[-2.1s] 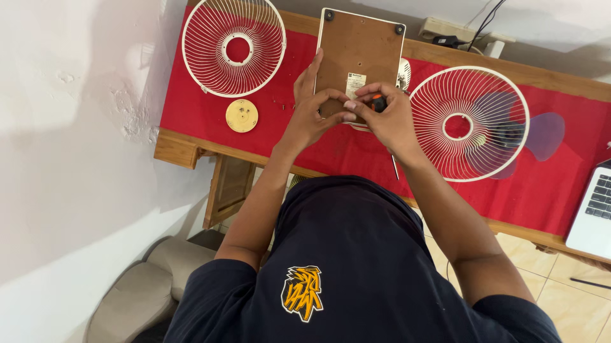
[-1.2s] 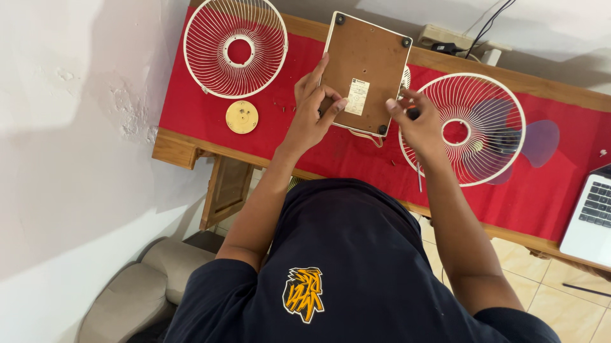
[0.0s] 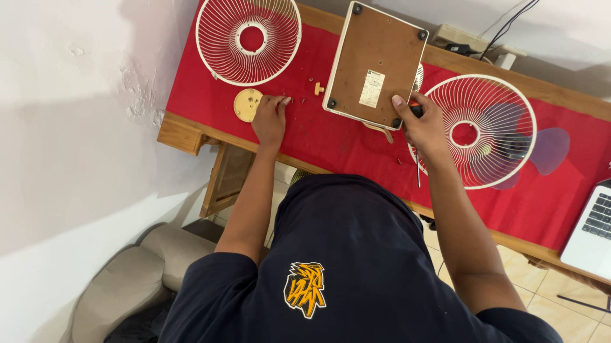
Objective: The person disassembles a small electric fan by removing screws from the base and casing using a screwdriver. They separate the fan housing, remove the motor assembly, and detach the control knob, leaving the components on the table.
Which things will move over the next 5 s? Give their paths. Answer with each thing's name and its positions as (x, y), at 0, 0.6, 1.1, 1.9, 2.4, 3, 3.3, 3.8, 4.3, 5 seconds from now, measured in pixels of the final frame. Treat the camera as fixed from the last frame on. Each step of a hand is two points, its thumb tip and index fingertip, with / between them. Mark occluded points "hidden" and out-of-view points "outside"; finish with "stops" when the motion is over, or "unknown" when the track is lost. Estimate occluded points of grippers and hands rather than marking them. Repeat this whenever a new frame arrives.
black and orange screwdriver: (416, 119) (418, 120) (472, 111) (418, 103) (409, 108) (383, 106) (383, 109) (384, 110) (389, 100) (388, 97)
left hand: (286, 98)/(283, 99) (319, 93)/(316, 71) (345, 74)/(345, 66) (344, 73)/(343, 65) (347, 84)/(366, 69) stops
right hand: (394, 97)/(392, 97) (395, 98)/(394, 97) (482, 84)/(508, 78) (407, 105)/(447, 96) (393, 109)/(434, 98) (377, 113)/(392, 88) (377, 121)/(389, 92) (372, 124)/(391, 92) (400, 98)/(402, 89) (397, 100)/(409, 86)

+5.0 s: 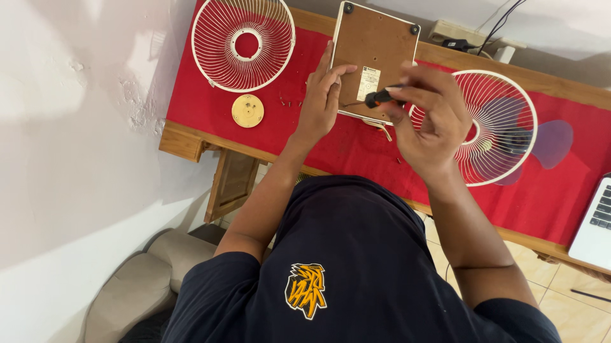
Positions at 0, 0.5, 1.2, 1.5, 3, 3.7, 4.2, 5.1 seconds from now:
white fan body with base housing: (372, 66) (373, 64) (373, 66) (371, 67) (358, 63) (353, 60) (354, 62) (349, 60)
brown base cover plate: (373, 64) (374, 62) (374, 64) (372, 65) (363, 63) (359, 59) stops
black and orange screwdriver: (375, 98) (378, 93) (378, 95) (378, 94) (392, 102) (350, 112) (345, 159) hidden
right hand: (385, 100)/(394, 86) (392, 97)/(405, 73) (386, 101)/(418, 72) (381, 92)/(408, 73) (394, 93)/(399, 73) (339, 109)/(339, 98) (339, 164)/(335, 157) (283, 103)/(286, 99)

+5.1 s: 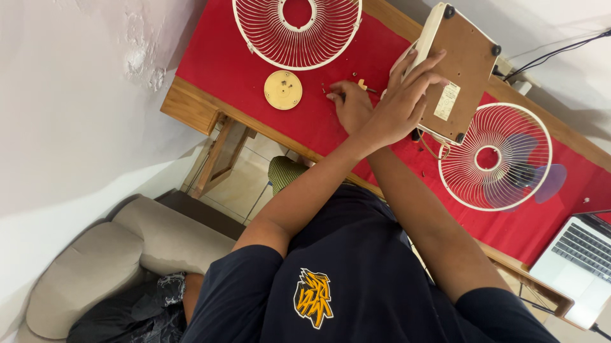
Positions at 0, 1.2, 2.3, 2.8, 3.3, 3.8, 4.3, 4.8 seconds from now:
white fan body with base housing: (441, 74) (441, 75) (456, 89) (462, 90) (458, 89) (452, 94) (457, 104) (458, 104)
brown base cover plate: (452, 76) (450, 77) (458, 90) (463, 90) (459, 89) (453, 94) (458, 105) (458, 106)
left hand: (423, 96)/(443, 83) (422, 98)/(443, 84) (412, 103)/(439, 96) (413, 105)/(440, 100) (410, 105)/(436, 100) (442, 116)/(431, 100) (443, 122)/(463, 93) (448, 136)/(460, 95)
right hand: (331, 93)/(334, 89) (340, 98)/(340, 93) (353, 137)/(361, 116) (400, 170)/(414, 152) (423, 154)/(444, 146) (416, 155)/(430, 148) (414, 163)/(427, 165) (584, 199)/(591, 189)

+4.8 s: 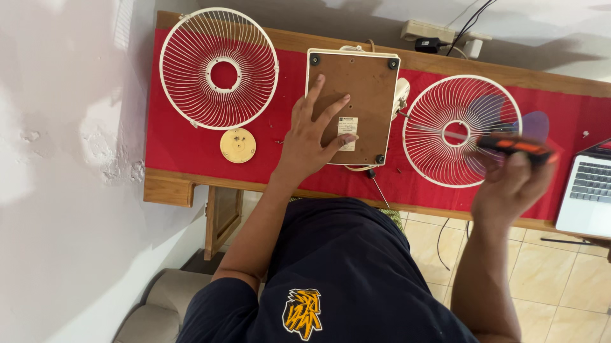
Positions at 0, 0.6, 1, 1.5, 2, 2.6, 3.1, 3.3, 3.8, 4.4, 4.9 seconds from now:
white fan body with base housing: (349, 107) (354, 110) (354, 111) (356, 113) (357, 114) (360, 115) (355, 112) (358, 108) (361, 112) (358, 108) (340, 106)
brown base cover plate: (350, 109) (355, 115) (355, 116) (358, 118) (358, 119) (362, 121) (355, 115) (358, 110) (361, 115) (360, 103) (392, 96)
black and orange screwdriver: (487, 142) (445, 63) (436, 77) (409, 108) (409, 23) (394, 22) (442, 61) (436, 103) (432, 93) (426, 62) (463, 64)
left hand: (355, 138)/(347, 99) (353, 142)/(348, 105) (353, 143)/(350, 107) (356, 149)/(357, 114) (358, 148)/(353, 108) (356, 150)/(354, 109) (354, 141)/(344, 97) (354, 133)/(343, 89) (345, 121)/(323, 77) (313, 104)/(314, 71) (323, 104)/(314, 69)
right hand: (515, 154)/(521, 141) (444, 60)/(483, 49) (430, 76)/(465, 68) (394, 105)/(414, 102) outside/(414, 3) (384, 9)/(386, 28) (412, 70)/(443, 66) (401, 101)/(420, 91) (406, 80)/(422, 88) (407, 59)/(411, 53) (432, 59)/(445, 64)

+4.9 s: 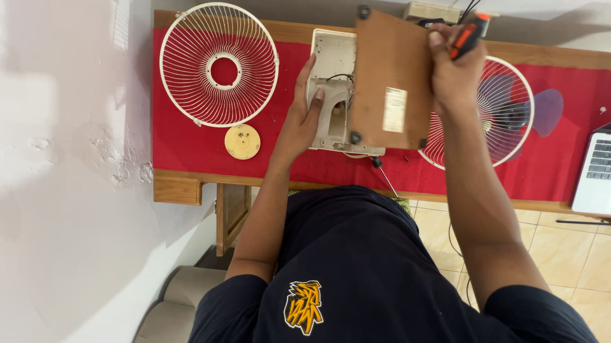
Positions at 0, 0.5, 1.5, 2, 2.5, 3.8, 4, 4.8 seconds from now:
white fan body with base housing: (339, 92) (355, 94) (356, 92) (359, 91) (359, 91) (353, 98) stops
brown base cover plate: (393, 80) (467, 119) (429, 124) stops
black and orange screwdriver: (377, 164) (377, 164) (377, 164) (377, 164) (377, 164) (441, 163) (503, 131) (442, 88)
black and orange screwdriver: (466, 40) (557, 111) (532, 124) (526, 182) (495, 176) (463, 175) stops
left hand: (321, 91)/(310, 57) (327, 92)/(313, 57) (337, 94)/(315, 57) (340, 95)/(316, 56) (341, 96)/(317, 56) (359, 118)/(332, 71) (354, 115)/(325, 75) (356, 117)/(348, 72)
right hand: (433, 38)/(448, 42) (528, 99)/(540, 103) (504, 113)/(519, 114) (513, 178)/(535, 179) (484, 173)/(512, 177) (443, 168)/(455, 140) (510, 131)/(545, 122) (443, 83)/(480, 82)

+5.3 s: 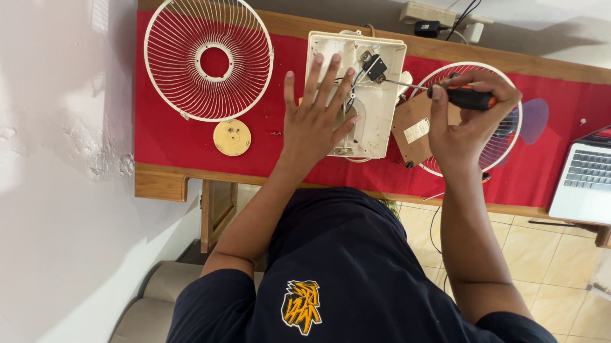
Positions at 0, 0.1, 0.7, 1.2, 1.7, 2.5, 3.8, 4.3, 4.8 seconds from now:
black and orange screwdriver: (444, 93) (434, 92) (419, 84) (413, 83) (427, 82) (452, 80) (440, 81) (447, 84) (450, 82)
left hand: (360, 114)/(354, 68) (358, 116)/(352, 71) (358, 116)/(349, 69) (358, 117)/(353, 71) (361, 119)/(356, 73) (363, 119)/(356, 74) (366, 124)/(362, 78) (366, 119)/(357, 74) (365, 117)/(357, 72)
right hand: (437, 89)/(473, 90) (429, 100)/(459, 91) (412, 88)/(445, 71) (429, 90)/(420, 67) (426, 93)/(441, 75) (439, 79)/(460, 59) (433, 81)/(449, 59) (441, 86)/(460, 78) (456, 85)/(468, 49)

